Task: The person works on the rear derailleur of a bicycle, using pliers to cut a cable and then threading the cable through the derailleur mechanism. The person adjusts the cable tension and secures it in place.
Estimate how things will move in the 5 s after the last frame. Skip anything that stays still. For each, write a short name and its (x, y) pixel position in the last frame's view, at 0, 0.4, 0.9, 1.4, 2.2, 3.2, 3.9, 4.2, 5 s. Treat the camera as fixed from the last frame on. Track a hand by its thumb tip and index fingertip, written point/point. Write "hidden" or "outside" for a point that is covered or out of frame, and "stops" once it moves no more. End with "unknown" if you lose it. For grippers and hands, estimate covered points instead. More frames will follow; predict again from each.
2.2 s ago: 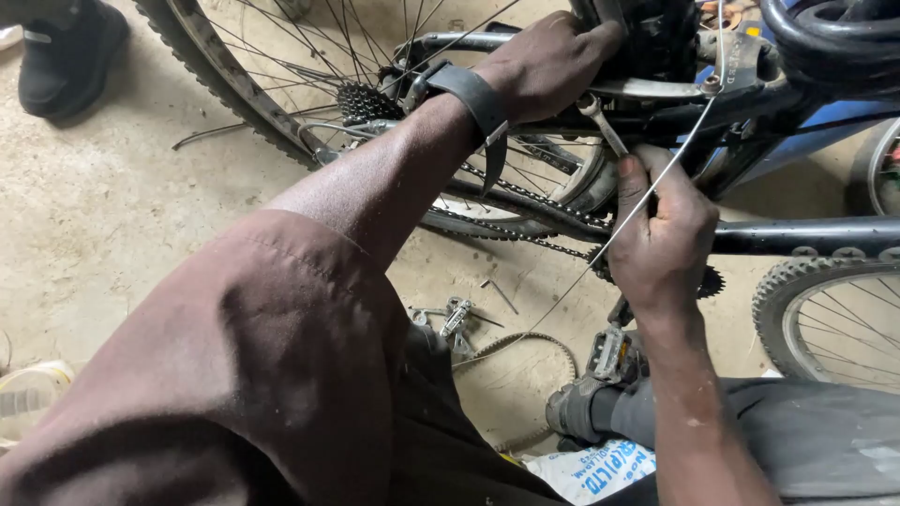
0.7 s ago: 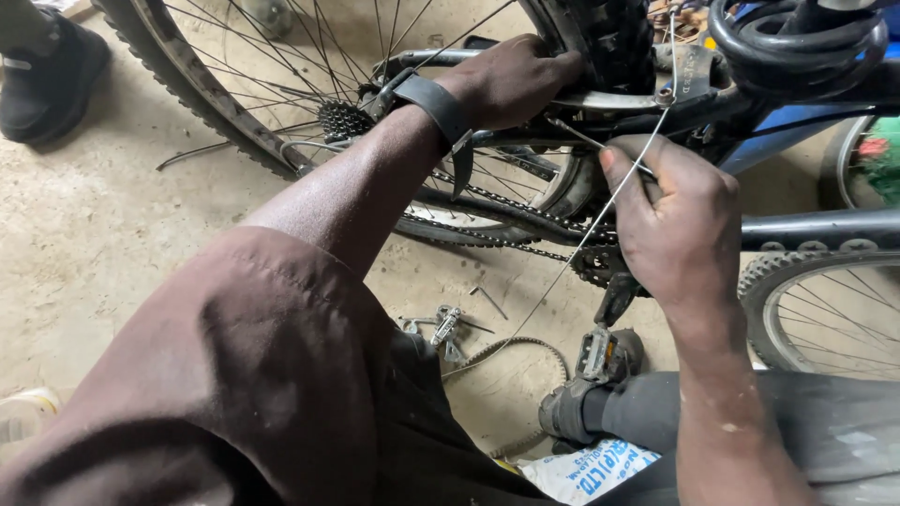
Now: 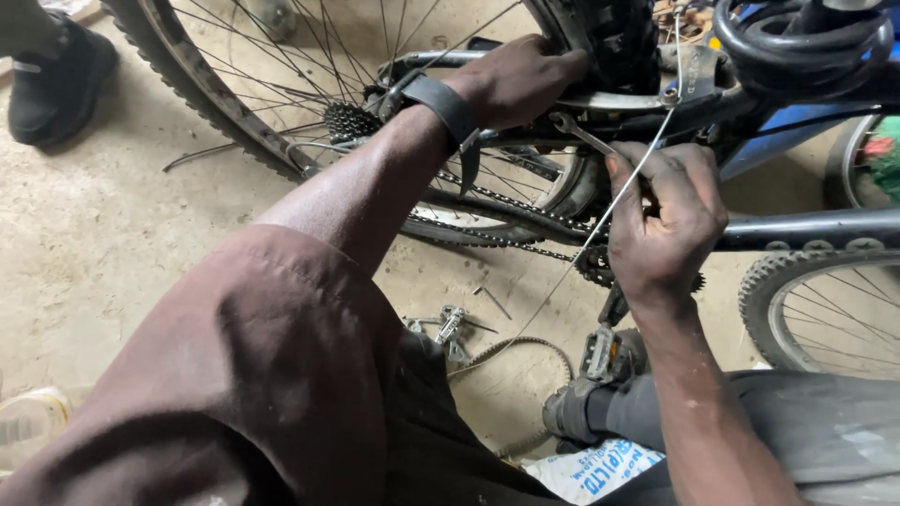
small silver wrench: (598, 143) (603, 140) (584, 140) (568, 148) (569, 140) (567, 140) (587, 165) (606, 159) (696, 153)
left hand: (587, 53)/(564, 99) (590, 56)/(565, 98) (585, 54)/(556, 93) (584, 60)/(547, 92) (575, 45)/(587, 72) (594, 55)/(558, 93) (581, 55)/(560, 101) (563, 63)/(563, 92) (587, 58)/(570, 107)
right hand: (616, 153)/(622, 143) (620, 149)/(625, 141) (597, 151)/(600, 181) (580, 157)/(561, 187) (577, 154)/(550, 178) (574, 153)/(558, 190) (593, 179)/(563, 205) (610, 177)/(597, 219) (701, 178)/(648, 203)

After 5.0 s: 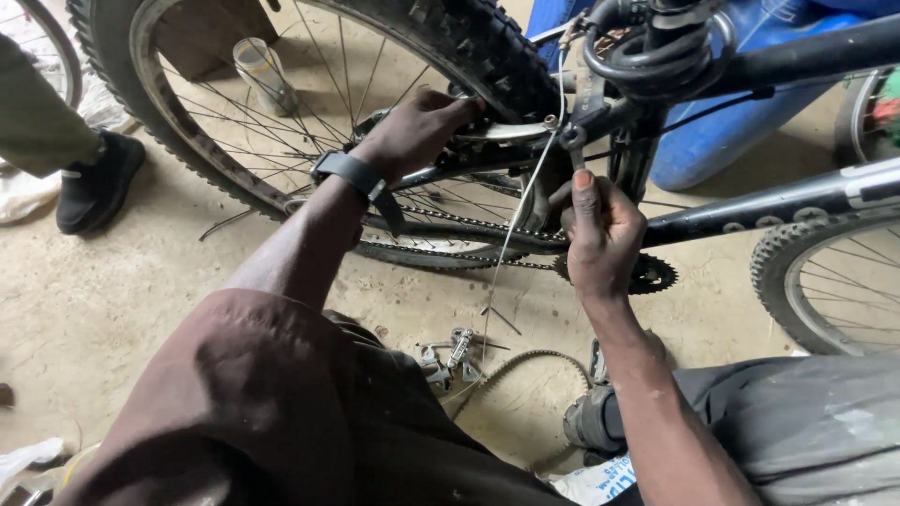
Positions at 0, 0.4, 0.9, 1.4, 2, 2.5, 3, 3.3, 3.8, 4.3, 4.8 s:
small silver wrench: (578, 160) (652, 153) (635, 154) (607, 153) (607, 152) (631, 171) (639, 170) (645, 166) (561, 168) (583, 144) (606, 157)
thin steel bicycle cable: (505, 246) (505, 246) (505, 246) (505, 246) (505, 246) (505, 246) (505, 246) (505, 246) (505, 246) (521, 224) (575, 221)
left hand: (481, 99)/(484, 138) (461, 115)/(454, 155) (512, 143)/(493, 119) (512, 146)/(494, 124) (516, 137)/(496, 116) (525, 144)/(503, 123) (525, 148)/(500, 131) (522, 150)/(497, 132) (532, 144)/(502, 127) (539, 126)/(509, 110) (538, 120)/(483, 121)
right hand: (582, 181)/(556, 207) (649, 169)/(605, 200) (633, 165)/(589, 193) (608, 168)/(573, 195) (607, 166)/(571, 188) (609, 179)/(610, 165) (620, 174)/(610, 155) (621, 172)/(610, 148) (540, 162)/(530, 173) (553, 134)/(527, 143) (571, 156)/(551, 173)

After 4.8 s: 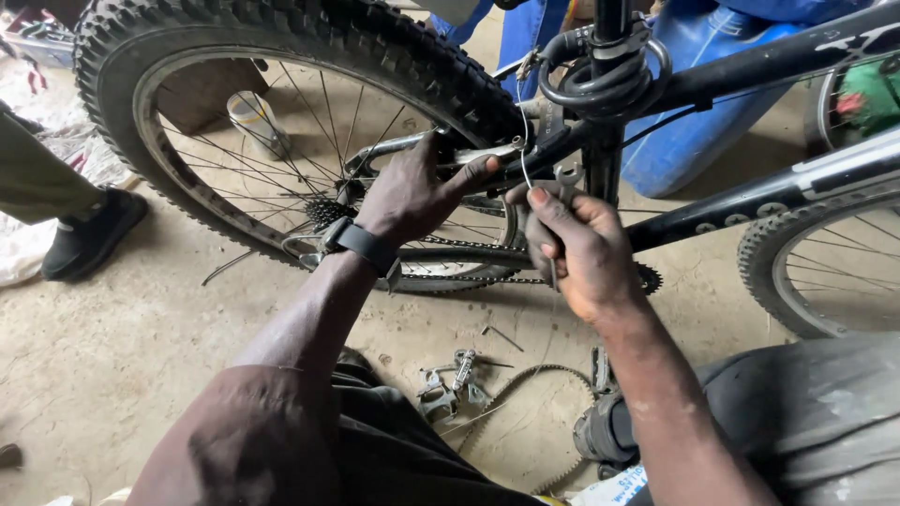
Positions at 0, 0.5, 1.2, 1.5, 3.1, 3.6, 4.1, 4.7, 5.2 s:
small silver wrench: (565, 188) (554, 213) (532, 331) (527, 355) stops
thin steel bicycle cable: (548, 246) (528, 149) (458, 313) (457, 303) (277, 354) (278, 371) (296, 355) (684, 98) (539, 217)
left hand: (504, 159)/(458, 161) (547, 213)/(528, 208) (498, 211)/(510, 189) (481, 214)/(494, 188) (275, 452)/(258, 390) outside/(305, 489) (277, 502)/(278, 445) (632, 178)/(625, 39) (608, 275)/(600, 272)
right hand: (537, 188)/(521, 205) (553, 228)/(564, 239) (503, 360)/(501, 372) (451, 275)/(438, 276) unknown

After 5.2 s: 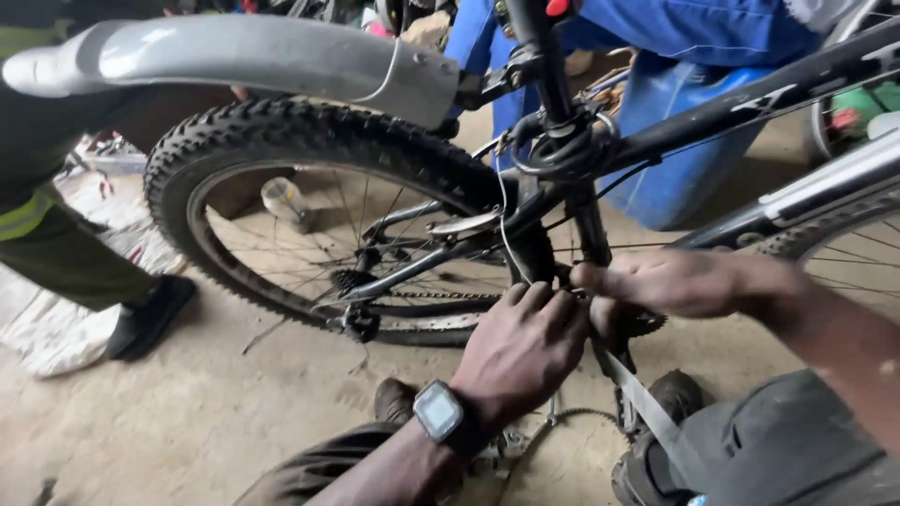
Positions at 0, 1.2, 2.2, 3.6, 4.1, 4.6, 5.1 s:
thin steel bicycle cable: (523, 274) (529, 248) (535, 215) (494, 204) (486, 225) (507, 245) (498, 254)
left hand: (581, 323)/(575, 321) (501, 221)/(498, 211) (502, 212)/(498, 216) (505, 241)/(492, 240) (483, 252)/(477, 233) (500, 252)/(499, 221) (494, 228)/(484, 218)
right hand: (580, 276)/(607, 341) (546, 272)/(519, 266) (546, 229)/(538, 241) (456, 329)/(446, 336) (448, 360)/(435, 369) (524, 258)/(497, 267) (531, 266)/(516, 269)

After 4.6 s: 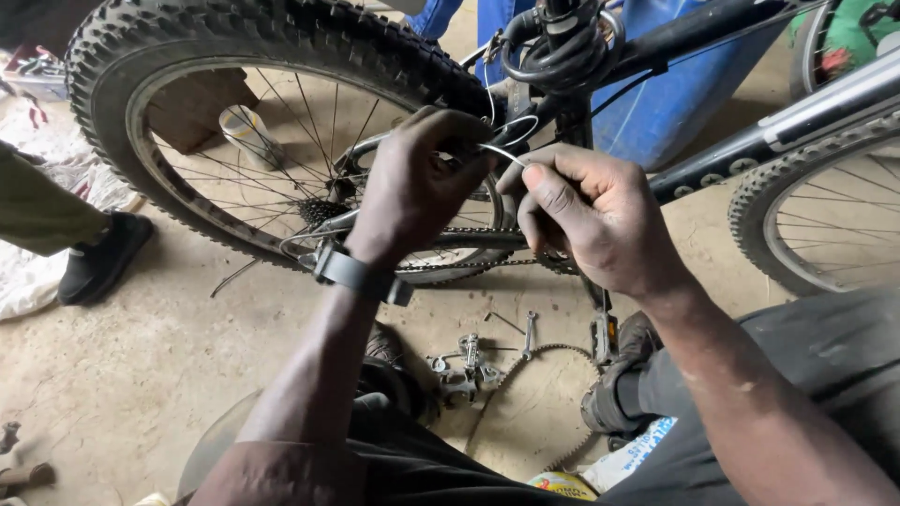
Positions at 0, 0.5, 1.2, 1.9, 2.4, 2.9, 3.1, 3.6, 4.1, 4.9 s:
thin steel bicycle cable: (503, 153) (493, 166) (448, 85) (487, 146) (478, 160) (482, 286) (468, 302) (438, 277) (396, 240) (427, 336)
green-handled needle-nose pliers: hidden hidden hidden hidden hidden (59, 300) (59, 300) hidden hidden (472, 267)
left hand: (493, 167)/(494, 130) (487, 140)/(476, 128) (475, 146)/(470, 152) (476, 158)/(471, 141) (467, 164)/(471, 171) (428, 200)/(440, 163) (373, 229)/(392, 207) (358, 233)/(349, 252) (342, 201)/(356, 212) (355, 191)/(377, 176)
right hand: (525, 163)/(493, 176) (532, 173)/(514, 178) (529, 87)/(537, 82) (498, 153)/(505, 129) (520, 146)/(516, 134) (408, 294)/(403, 291) (379, 323)/(399, 328) (447, 341)/(449, 341) (399, 317)/(403, 318) (546, 256)/(543, 243)

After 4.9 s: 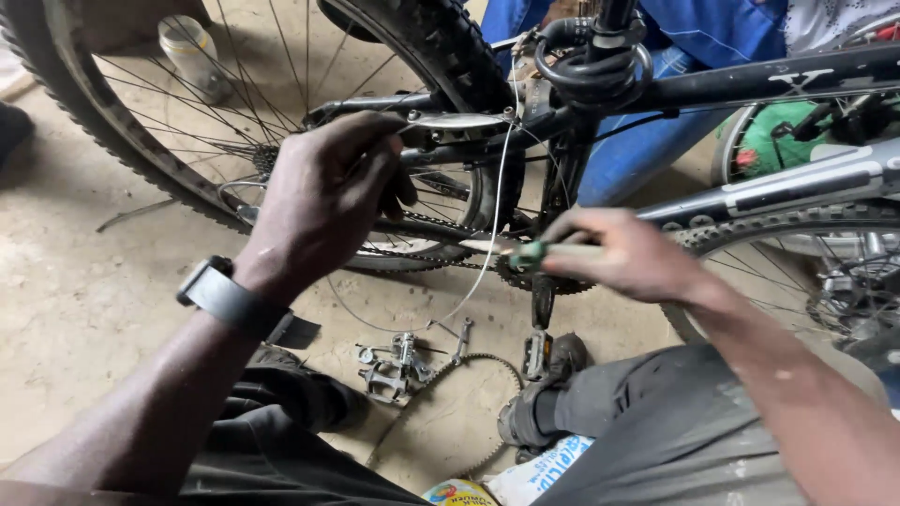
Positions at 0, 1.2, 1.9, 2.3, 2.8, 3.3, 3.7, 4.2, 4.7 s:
thin steel bicycle cable: (436, 322) (481, 321) (513, 212) (533, 195) (549, 185) (542, 206) (532, 213) stops
green-handled needle-nose pliers: (527, 256) (532, 246) (531, 247) (529, 249) (552, 236) (563, 243) (566, 244) stops
left hand: (397, 143)/(419, 134) (466, 185)/(467, 166) (497, 217)/(487, 236) (490, 220)/(517, 220) (503, 219)/(525, 221) (510, 227)/(531, 234) (522, 233)/(523, 239) stops
right hand: (548, 264)/(542, 251) (570, 271)/(531, 239) (541, 265)/(529, 233) (535, 251)/(551, 251) (545, 244)/(562, 208) (530, 251)/(528, 242) (521, 253)/(525, 266) (516, 253)/(528, 263) (513, 250)/(520, 261)

